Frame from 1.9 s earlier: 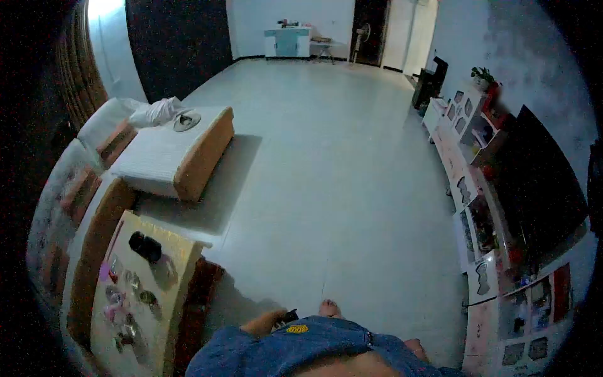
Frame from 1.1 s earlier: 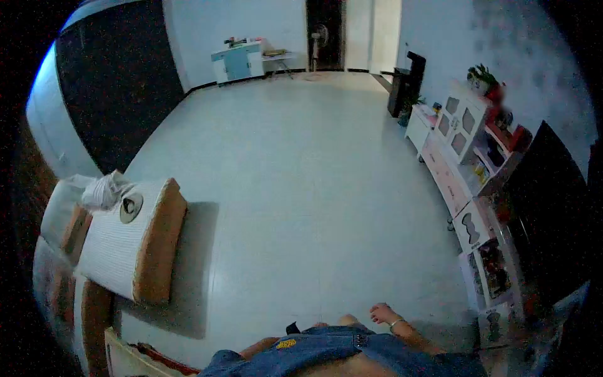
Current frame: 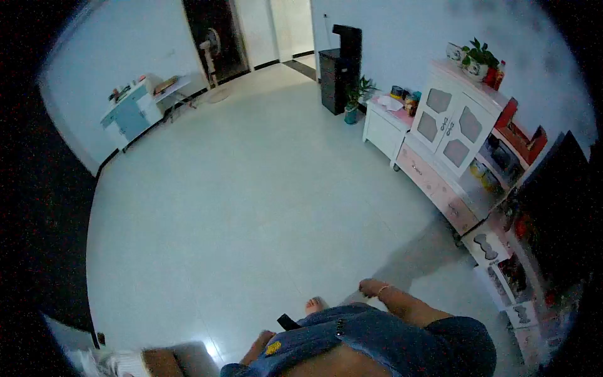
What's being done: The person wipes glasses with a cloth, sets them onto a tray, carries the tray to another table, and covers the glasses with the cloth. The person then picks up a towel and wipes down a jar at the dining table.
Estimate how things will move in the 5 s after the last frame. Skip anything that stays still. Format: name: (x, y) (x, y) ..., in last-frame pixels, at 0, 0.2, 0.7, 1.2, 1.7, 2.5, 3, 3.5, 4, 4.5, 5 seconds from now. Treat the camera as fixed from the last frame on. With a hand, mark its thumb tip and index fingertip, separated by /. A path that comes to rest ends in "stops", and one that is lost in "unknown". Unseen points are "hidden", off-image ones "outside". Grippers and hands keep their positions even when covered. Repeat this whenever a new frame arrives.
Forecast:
white cloth: (390, 103) (390, 103) (390, 103) (390, 103) (390, 103) (382, 99) (310, 73) (285, 53) (281, 43) (273, 39) (280, 32)
left hand: (275, 330)/(276, 334) (265, 274)/(265, 278) (289, 227)/(286, 227) (297, 158)/(298, 163) (306, 131)/(305, 135) (319, 103)/(318, 107) (304, 90)/(304, 94) (282, 59)/(284, 61) (278, 47)/(281, 49) (266, 43)/(270, 45) (275, 35)/(275, 36)
right hand: (363, 292)/(364, 291) (377, 261)/(375, 265) (373, 199)/(375, 204) (365, 148)/(367, 152) (380, 121)/(381, 122) (374, 109)/(377, 111) (306, 66)/(304, 69) (286, 59)/(285, 61) (286, 44)/(286, 47) (280, 37)/(281, 39) (286, 31)/(288, 33)

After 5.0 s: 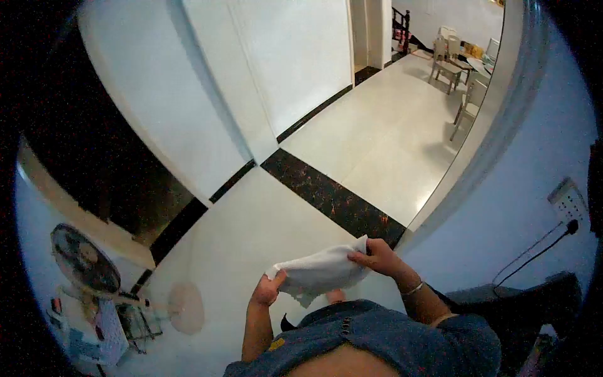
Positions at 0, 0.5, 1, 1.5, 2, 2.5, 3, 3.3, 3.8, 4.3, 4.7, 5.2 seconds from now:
white cloth: (317, 271) (318, 157) (341, 100) (382, 68) (396, 59) (410, 53) (422, 47) (427, 48) (438, 46) (451, 45) (465, 41) (472, 46)
left hand: (286, 278)/(287, 271) (289, 163)/(289, 164) (322, 97)/(324, 93) (369, 68)/(367, 66) (388, 54)/(385, 55) (404, 49)/(403, 53) (416, 43)/(415, 46) (422, 44)/(422, 46) (437, 42)/(436, 44) (450, 42)/(450, 44) (460, 44)/(462, 44) (465, 48)/(466, 49)
right hand: (351, 256)/(358, 258) (351, 157)/(354, 159) (367, 116)/(375, 120) (398, 77)/(400, 80) (410, 69)/(411, 74) (421, 63)/(423, 66) (432, 55)/(435, 58) (436, 56)/(438, 59) (445, 56)/(446, 58) (457, 53)/(457, 54) (468, 45)/(469, 46) (475, 49)/(477, 51)

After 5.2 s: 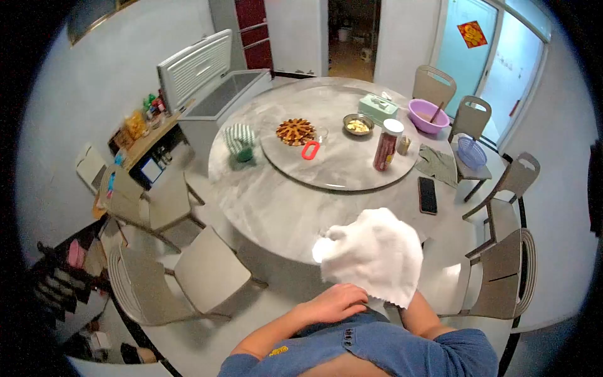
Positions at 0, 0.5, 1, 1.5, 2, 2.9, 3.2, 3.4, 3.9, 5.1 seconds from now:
white cloth: (373, 256) (422, 191) (424, 172) (365, 199) (336, 197) (333, 173) (361, 169) (334, 201) (340, 197) (311, 169)
clear jar with white lid: (386, 146) (386, 146) (387, 142) (367, 167) (313, 189) (320, 206) (327, 175) (303, 149) (312, 156) (337, 225)
left hand: (362, 308)/(366, 301) (385, 169)/(374, 149) (400, 146)/(383, 131) (367, 171)/(361, 143) (312, 202)/(306, 166) (327, 208)/(336, 184) (323, 172)/(323, 157) (300, 138)/(298, 131) (311, 153)/(303, 135) (335, 212)/(348, 198)
right hand: (387, 245)/(384, 232) (427, 179)/(425, 174) (427, 156)/(426, 153) (362, 182)/(363, 174) (324, 188)/(332, 176) (340, 168)/(334, 166) (355, 192)/(346, 184) (320, 211)/(325, 200) (334, 187)/(331, 183) (318, 174)/(319, 158)

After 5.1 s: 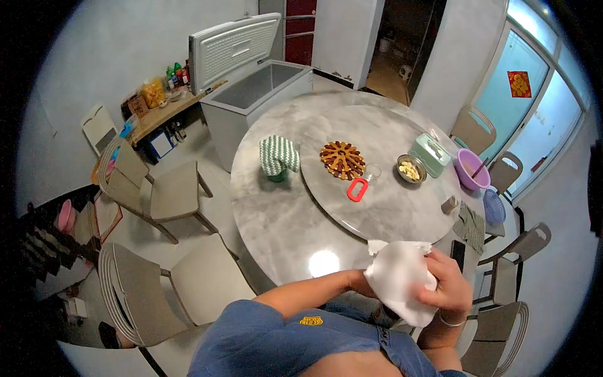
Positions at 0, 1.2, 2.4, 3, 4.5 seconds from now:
white cloth: (403, 278) (370, 267) (374, 284) (383, 281) (376, 271)
clear jar with white lid: (389, 307) (410, 299) (359, 305) (364, 267) (343, 267)
left hand: (397, 304)/(411, 288) (397, 316)/(411, 270) (376, 311)/(375, 291) (359, 287)/(357, 261) (347, 285)/(339, 251)
right hand: (414, 291)/(413, 263) (399, 280)/(393, 265) (379, 286)/(381, 275) (393, 280)/(389, 262) (384, 272)/(373, 262)

